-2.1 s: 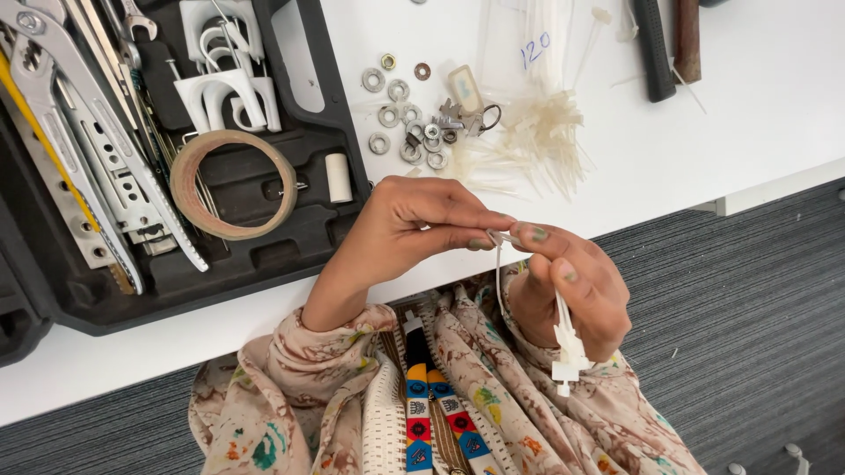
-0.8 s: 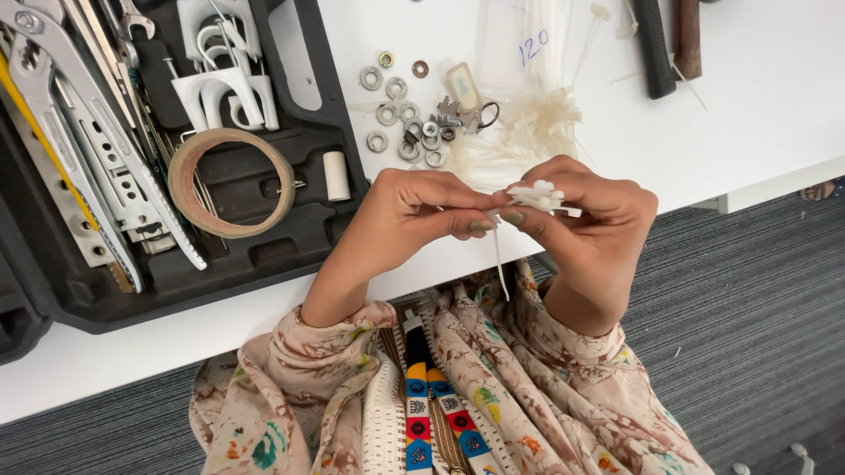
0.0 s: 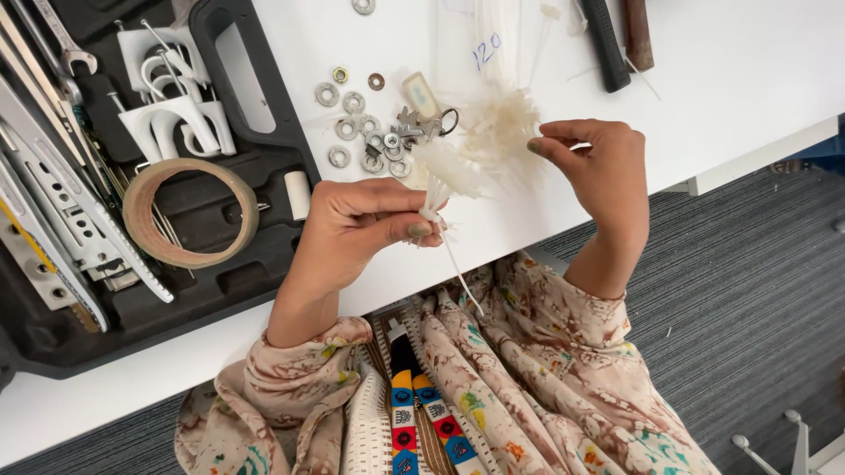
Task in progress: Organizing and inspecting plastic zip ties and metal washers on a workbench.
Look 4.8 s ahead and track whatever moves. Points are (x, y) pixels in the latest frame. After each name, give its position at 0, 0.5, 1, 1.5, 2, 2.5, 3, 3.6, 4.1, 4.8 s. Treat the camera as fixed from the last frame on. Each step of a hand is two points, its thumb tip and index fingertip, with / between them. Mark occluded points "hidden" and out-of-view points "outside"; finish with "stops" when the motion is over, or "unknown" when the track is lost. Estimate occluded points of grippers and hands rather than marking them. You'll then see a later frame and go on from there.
bundle of white zip ties: (440, 189) (428, 180) (432, 182) (435, 186) (443, 183) (452, 183) (454, 188) (459, 192) (461, 189) (466, 191)
small bunch of white zip ties: hidden (544, 114) (596, 104) (590, 114) (579, 221) (542, 239) (538, 237) (547, 244) (546, 268) (547, 260)
right hand: (537, 139)/(547, 124) (543, 131)/(549, 122) (567, 113)/(577, 99) (558, 114)/(566, 110) (532, 228)/(546, 212) (487, 211)/(517, 210) (470, 203)/(498, 212) (483, 210)/(507, 210) (485, 234)/(515, 230) (492, 222)/(509, 214)

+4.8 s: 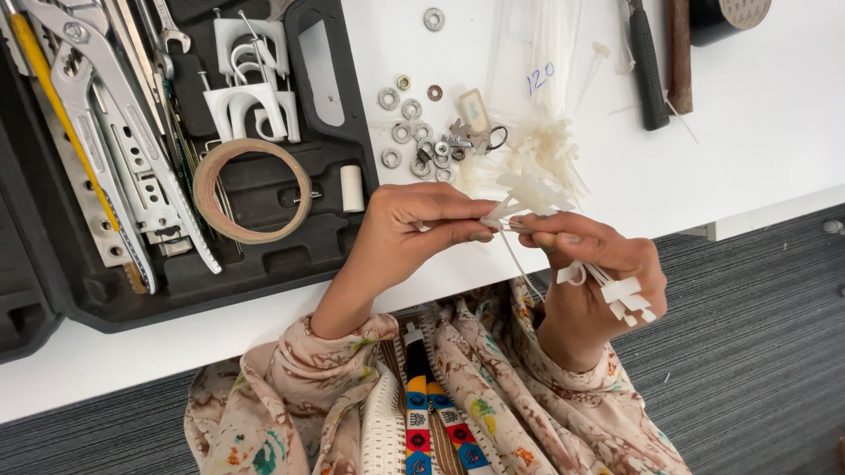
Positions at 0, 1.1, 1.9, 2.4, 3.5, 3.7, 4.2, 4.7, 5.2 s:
bundle of white zip ties: (520, 201) (517, 199) (515, 237) (522, 232) (512, 189) (513, 189) (511, 194) (517, 197) (516, 203)
small bunch of white zip ties: (597, 274) (545, 259) (594, 297) (554, 293) (623, 250) (592, 241) (580, 240) (575, 228) (585, 249)
left hand: (480, 232)/(491, 204) (483, 212)/(493, 187) (480, 227)/(487, 208) (481, 229)/(496, 211) (473, 208)/(483, 186) (476, 213)/(486, 189) stops
right hand: (546, 233)/(565, 226) (508, 218)/(528, 211) (549, 244)/(564, 248) (505, 239)/(525, 240) (569, 217)/(591, 218) (548, 205)/(562, 206) (529, 204)/(547, 205) (526, 204)/(535, 197) (542, 211)/(559, 209)

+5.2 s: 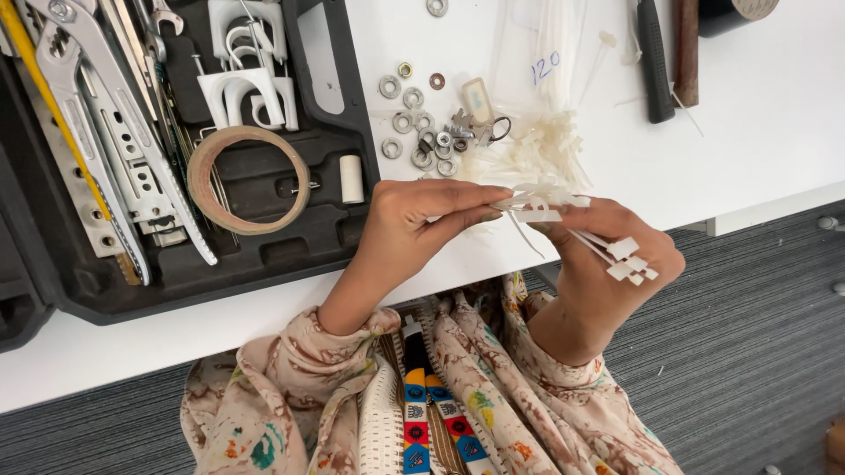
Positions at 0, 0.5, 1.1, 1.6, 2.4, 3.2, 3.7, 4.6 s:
bundle of white zip ties: (528, 198) (528, 197) (540, 197) (533, 186) (527, 186) (512, 186) (494, 171) (491, 152)
small bunch of white zip ties: (597, 247) (567, 236) hidden hidden hidden hidden hidden hidden
left hand: (489, 210)/(500, 185) (493, 215)/(507, 191) (491, 208)/(502, 185) (495, 208)/(503, 185) (493, 209)/(503, 186) (492, 201)/(498, 179) (473, 193)/(476, 170) (460, 178)/(459, 155)
right hand: (553, 207)/(572, 205) (530, 212)/(545, 201) (569, 216)/(647, 175) (555, 207)/(565, 180) (543, 216)/(555, 154) (544, 227)/(523, 157) (787, 202)/(828, 117) (588, 147)/(597, 122)

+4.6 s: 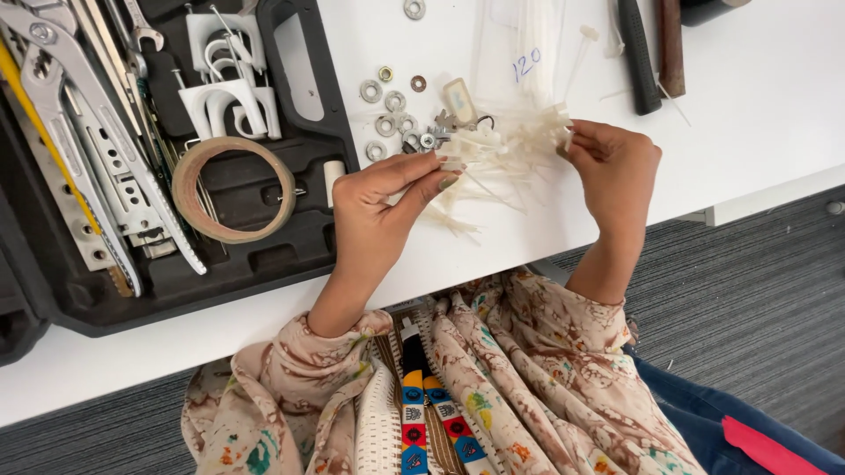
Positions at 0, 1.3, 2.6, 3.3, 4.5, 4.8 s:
bundle of white zip ties: (469, 150) (475, 162) (482, 169) (463, 156) (454, 143) (459, 148)
small bunch of white zip ties: (557, 129) (614, 173) (587, 184) (627, 118) (545, 104) (545, 104)
left hand: (441, 178)/(438, 155) (448, 191)/(452, 170) (459, 195)/(460, 172) (444, 189)/(446, 165) (440, 174)/(437, 151) (443, 180)/(438, 155)
right hand: (571, 142)/(577, 118) (604, 168)/(609, 154) (583, 159)/(600, 162) (613, 116)/(622, 103) (548, 147)/(561, 128) (465, 189)/(472, 165)

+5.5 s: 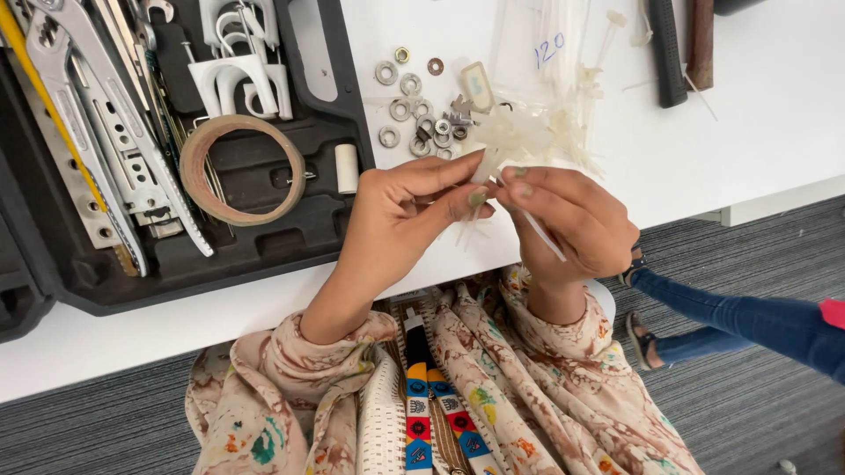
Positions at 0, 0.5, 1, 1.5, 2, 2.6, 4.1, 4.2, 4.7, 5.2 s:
bundle of white zip ties: (496, 152) (497, 154) (505, 187) (493, 192) (490, 191) (328, 107) (85, 148) (57, 127) outside outside
bundle of white zip ties: hidden hidden hidden hidden hidden (451, 180) (527, 136) (526, 131) (523, 126) (522, 124)
left hand: (471, 194)/(482, 156) (478, 201)/(481, 165) (480, 218)/(486, 188) (486, 226)/(491, 192) (492, 218)/(486, 196) (350, 124)/(353, 103) (115, 184)/(101, 124) (93, 169)/(69, 104) (25, 31)/outside outside
right hand: (496, 180)/(519, 179) (556, 209)/(568, 194) (517, 202)/(543, 198) (518, 196)/(584, 191) (523, 193)/(591, 202) (469, 210)/(482, 191) (530, 176)/(538, 169) stops

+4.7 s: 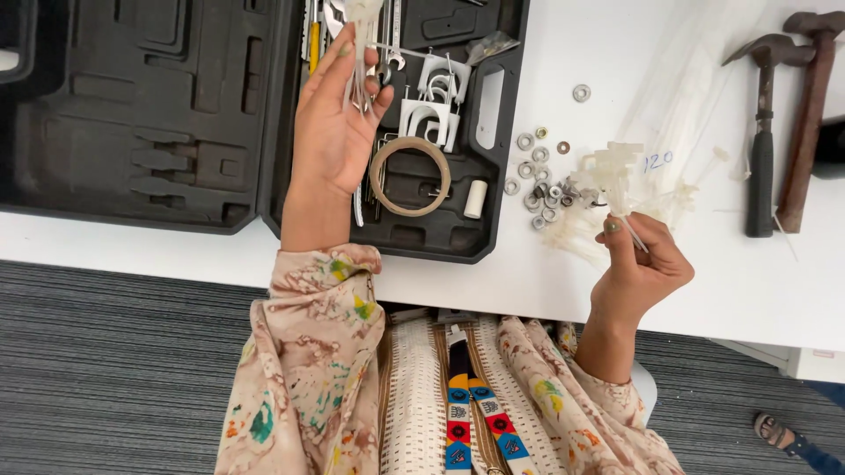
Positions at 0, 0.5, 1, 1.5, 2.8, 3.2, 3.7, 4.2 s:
bundle of white zip ties: (362, 37) (413, 7) (425, 7) (416, 13) (462, 51) stops
bundle of white zip ties: (617, 186) (616, 184) (618, 190) (616, 191) (540, 220) (527, 203) (529, 214) (546, 217)
left hand: (348, 55)/(358, 21) (409, 21)/outside (426, 27)/(410, 3) (412, 30)/(398, 3) (559, 254)/(567, 225) (537, 225)/(540, 245) (542, 230)/(553, 240) (541, 241)/(547, 247)
right hand: (614, 221)/(623, 216) (614, 221)/(623, 217) (616, 225)/(626, 224) (614, 226)/(623, 225) (549, 240)/(553, 237) (609, 252)/(587, 215) (580, 227)/(573, 216) (632, 225)/(669, 155)

